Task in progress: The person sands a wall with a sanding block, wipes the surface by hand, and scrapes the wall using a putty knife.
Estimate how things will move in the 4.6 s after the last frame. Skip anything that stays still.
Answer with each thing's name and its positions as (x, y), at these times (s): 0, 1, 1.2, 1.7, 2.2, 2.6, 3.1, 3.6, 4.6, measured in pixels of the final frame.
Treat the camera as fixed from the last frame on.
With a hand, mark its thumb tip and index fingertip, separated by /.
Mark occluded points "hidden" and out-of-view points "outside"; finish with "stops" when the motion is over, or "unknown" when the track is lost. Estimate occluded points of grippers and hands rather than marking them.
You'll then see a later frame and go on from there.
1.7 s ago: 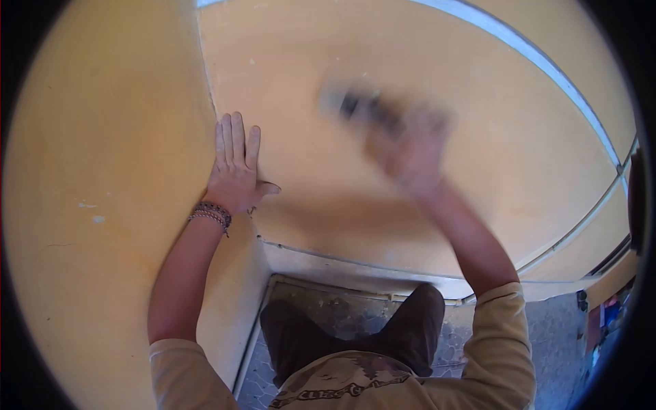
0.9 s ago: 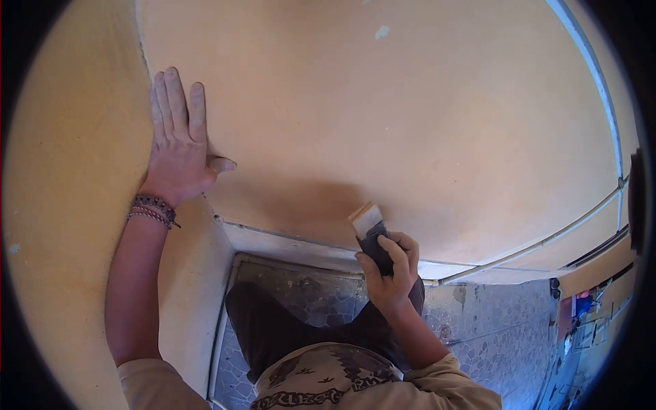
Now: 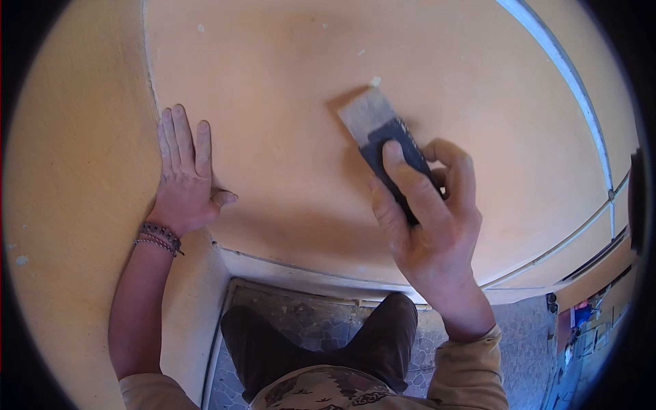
wooden sanding block with black sandpaper: (392, 154) (400, 174) (403, 169) (368, 258) (352, 320) (349, 326) (367, 331) (369, 310) (219, 194)
right hand: (383, 187)/(395, 150) (405, 170)/(399, 144) (422, 162)/(403, 149) (363, 274)/(367, 256) (349, 333)/(354, 318) (345, 338)/(350, 324) (369, 338)/(369, 324) (375, 317)/(372, 295) (432, 192)/(440, 157)

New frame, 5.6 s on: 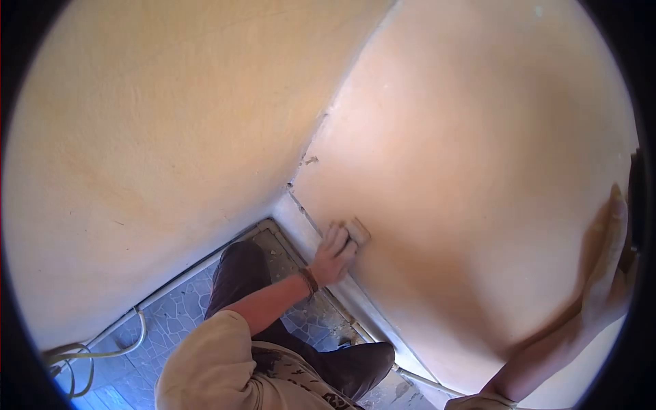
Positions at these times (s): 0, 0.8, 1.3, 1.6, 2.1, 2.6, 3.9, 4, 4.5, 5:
wooden sanding block with black sandpaper: (346, 240) (417, 54) (388, 91) (381, 131) (422, 73) outside (436, 190) (537, 72) (523, 121) (533, 59)
left hand: (359, 253)/(363, 234) (446, 162)/(429, 49) (416, 192)/(389, 94) (406, 208)/(387, 120) (438, 196)/(416, 73) (521, 130)/outside (460, 250)/(449, 164) (538, 186)/(550, 60) (521, 222)/(534, 116) (541, 179)/(547, 58)

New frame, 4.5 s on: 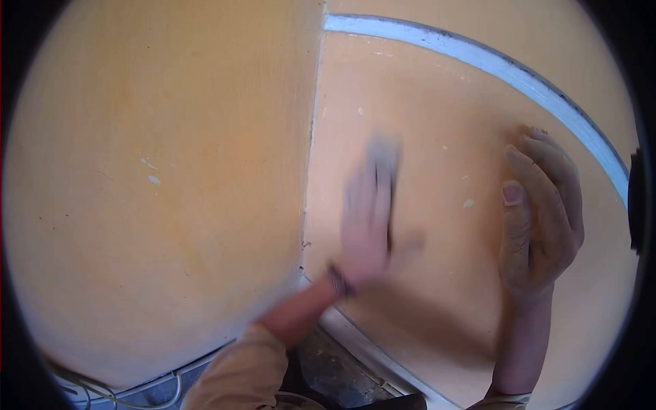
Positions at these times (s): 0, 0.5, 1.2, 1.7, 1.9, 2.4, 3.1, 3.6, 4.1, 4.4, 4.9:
wooden sanding block with black sandpaper: (381, 176) (360, 143) (445, 230) (443, 233) (412, 296) (413, 281) (546, 245) (551, 258) (504, 259) (459, 262) (364, 233)
left hand: (422, 236)/(384, 170) (418, 201)/(361, 139) (470, 294)/(451, 237) (459, 306)/(443, 257) (427, 336)/(420, 299) (430, 322)/(418, 285) (526, 312)/(547, 271) (517, 321)/(547, 282) (502, 322)/(506, 276) (459, 321)/(462, 274) (389, 288)/(365, 242)
right hand: (518, 183)/(515, 153) (518, 185)/(508, 156) (610, 194)/(601, 161) (471, 343)/(486, 331) (447, 346)/(465, 335) (444, 347)/(463, 336) (442, 348)/(456, 338) (448, 352)/(459, 342) (537, 350)/(559, 338) stops

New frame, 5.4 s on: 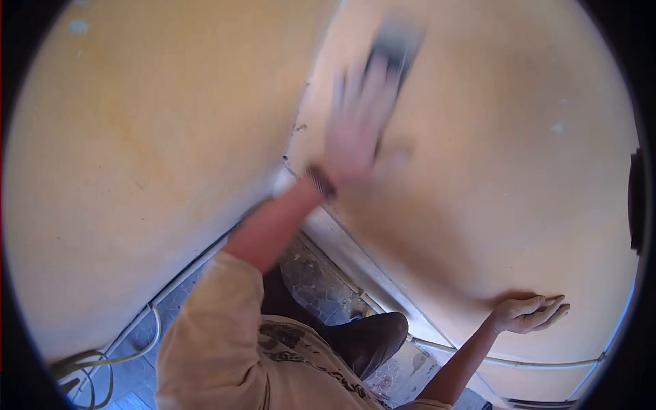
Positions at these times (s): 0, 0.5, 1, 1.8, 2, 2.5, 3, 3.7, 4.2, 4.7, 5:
wooden sanding block with black sandpaper: (388, 65) (396, 16) outside outside outside (416, 36) (388, 71) (459, 27) hidden hidden (390, 89)
left hand: (413, 151)/(392, 78) (404, 112)/(383, 23) (434, 47)/outside (432, 88)/outside (473, 97)/outside (437, 138)/(420, 50) (410, 161)/(391, 85) (467, 132)/(465, 43) (508, 40)/outside unknown

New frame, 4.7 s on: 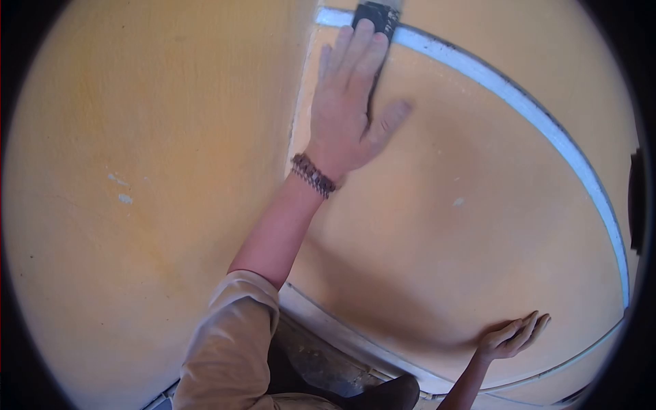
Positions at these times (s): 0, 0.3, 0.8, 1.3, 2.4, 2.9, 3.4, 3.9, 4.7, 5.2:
wooden sanding block with black sandpaper: (373, 26) (336, 215) (331, 166) (427, 266) (476, 268) (465, 252) (561, 207) (393, 80) (493, 122) (590, 256)
left hand: (409, 114)/(379, 38) (363, 264)/(340, 224) (377, 220)/(343, 170) (462, 315)/(435, 272) (381, 132)/(356, 65) (345, 207)/(330, 151) (341, 210)/(326, 160) unknown
right hand: (524, 324)/(540, 311) (525, 322)/(541, 311) (526, 323)/(541, 311) (510, 330)/(526, 315) (472, 296)/(479, 279) (461, 270)/(474, 259) (552, 232)/(567, 209) (335, 85)/(389, 79) (435, 82)/(507, 82) (591, 217)/(598, 232)

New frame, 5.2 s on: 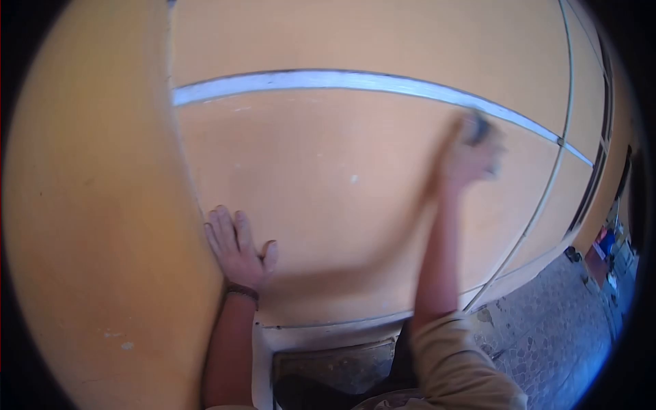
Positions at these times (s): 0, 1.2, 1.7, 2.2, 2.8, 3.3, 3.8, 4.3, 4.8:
wooden sanding block with black sandpaper: (482, 140) (290, 139) (300, 140) (355, 119) (248, 184) (360, 159) (441, 170) (466, 175) (510, 152)
left hand: (270, 241)/(238, 212) (279, 245)/(245, 212) (277, 249)/(246, 218) (278, 250)/(245, 219) (263, 258)/(241, 229) (260, 264)/(235, 232) (364, 222)/(336, 195) unknown
right hand: (462, 117)/(478, 120) (357, 130)/(383, 105) (266, 160)/(283, 128) (333, 128)/(375, 104) (236, 195)/(244, 145) (347, 198)/(348, 162) (435, 187)/(446, 153) (459, 200)/(470, 164) (497, 176)/(511, 147)

